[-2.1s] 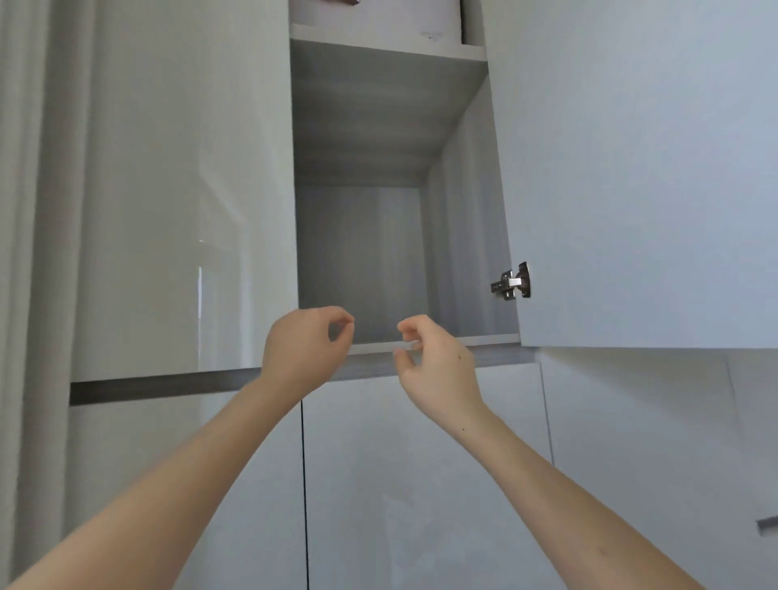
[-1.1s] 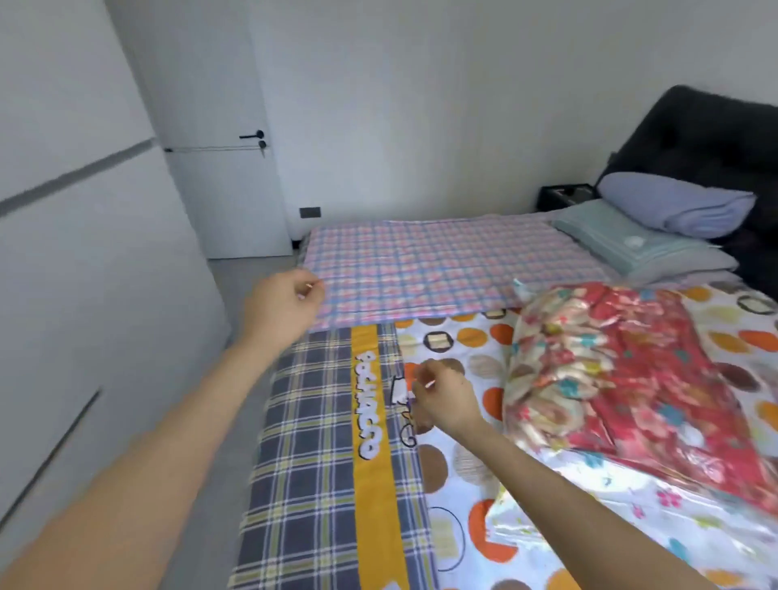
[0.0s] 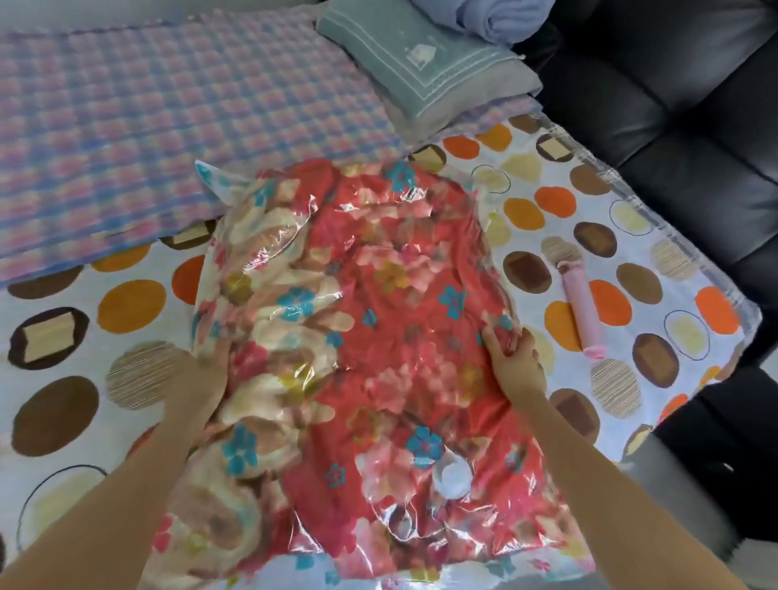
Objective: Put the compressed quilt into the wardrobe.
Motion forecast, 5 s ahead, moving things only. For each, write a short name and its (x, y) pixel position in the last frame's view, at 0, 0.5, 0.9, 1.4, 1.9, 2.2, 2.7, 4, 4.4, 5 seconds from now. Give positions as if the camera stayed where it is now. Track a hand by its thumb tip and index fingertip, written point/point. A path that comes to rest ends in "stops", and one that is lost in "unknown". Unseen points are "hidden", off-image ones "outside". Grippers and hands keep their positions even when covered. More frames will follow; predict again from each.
floral quilt in vacuum bag: (362, 377) (373, 365) (354, 484) hidden hidden hidden hidden hidden hidden hidden
left hand: (226, 333)/(204, 339) (217, 319)/(214, 369) (108, 493)/(140, 535) unknown
right hand: (482, 327)/(521, 329) (495, 312)/(501, 332) (507, 353)/(511, 382) outside unknown

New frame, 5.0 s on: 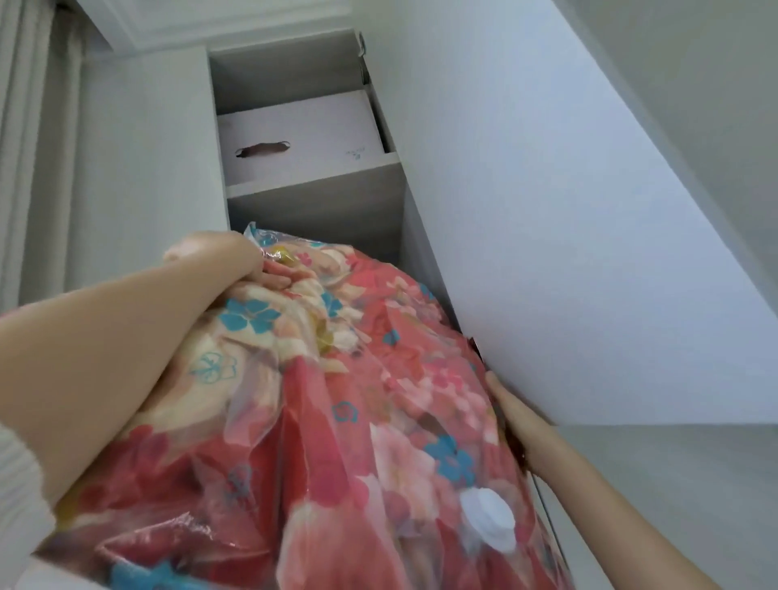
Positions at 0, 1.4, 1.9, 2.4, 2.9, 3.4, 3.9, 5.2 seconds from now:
floral quilt in vacuum bag: (334, 414) (198, 380) (283, 336) (302, 320) (321, 339) (304, 344) (284, 386) (256, 428)
glossy white left-hinged wardrobe door: (146, 182) (146, 182) (146, 182) (146, 182) (146, 182) (133, 316) (31, 327) outside
left hand: (329, 281)/(285, 273) (46, 190)/outside (276, 301)/(196, 211) (290, 256)/(238, 210) (220, 352)/(220, 338) (263, 420)/(227, 365) (41, 468)/outside (233, 417)/(206, 377)
right hand: (487, 369)/(471, 386) (297, 241)/(312, 223) (265, 220)/(309, 181) (288, 331)/(327, 230) (364, 356)/(375, 295) (356, 357)/(356, 310) (338, 381)/(308, 350) (365, 382)/(367, 391)

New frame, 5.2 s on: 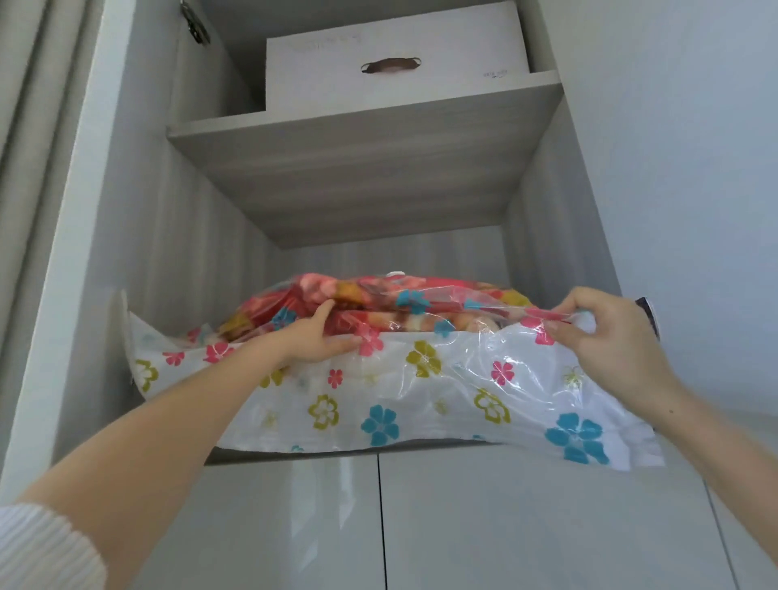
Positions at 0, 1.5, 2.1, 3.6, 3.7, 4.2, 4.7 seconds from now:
floral quilt in vacuum bag: (395, 353) (375, 339) (396, 344) (442, 344) stops
glossy white left-hinged wardrobe door: (97, 219) (97, 219) (97, 219) (251, 193) (252, 217) (283, 230) (261, 251)
glossy white right-hinged wardrobe door: (687, 182) (687, 182) (687, 182) (687, 182) (687, 182) outside (471, 204)
left hand: (362, 339)/(331, 295) (288, 321)/(303, 261) (321, 352)/(324, 318) (355, 328)/(356, 307) (370, 331)/(375, 312) (364, 341)/(364, 327) (307, 376)/(331, 329)
right hand: (541, 321)/(549, 330) (384, 337)/(406, 348) (397, 357)/(389, 326) (697, 232)/(679, 207) outside outside (434, 363)/(423, 327)

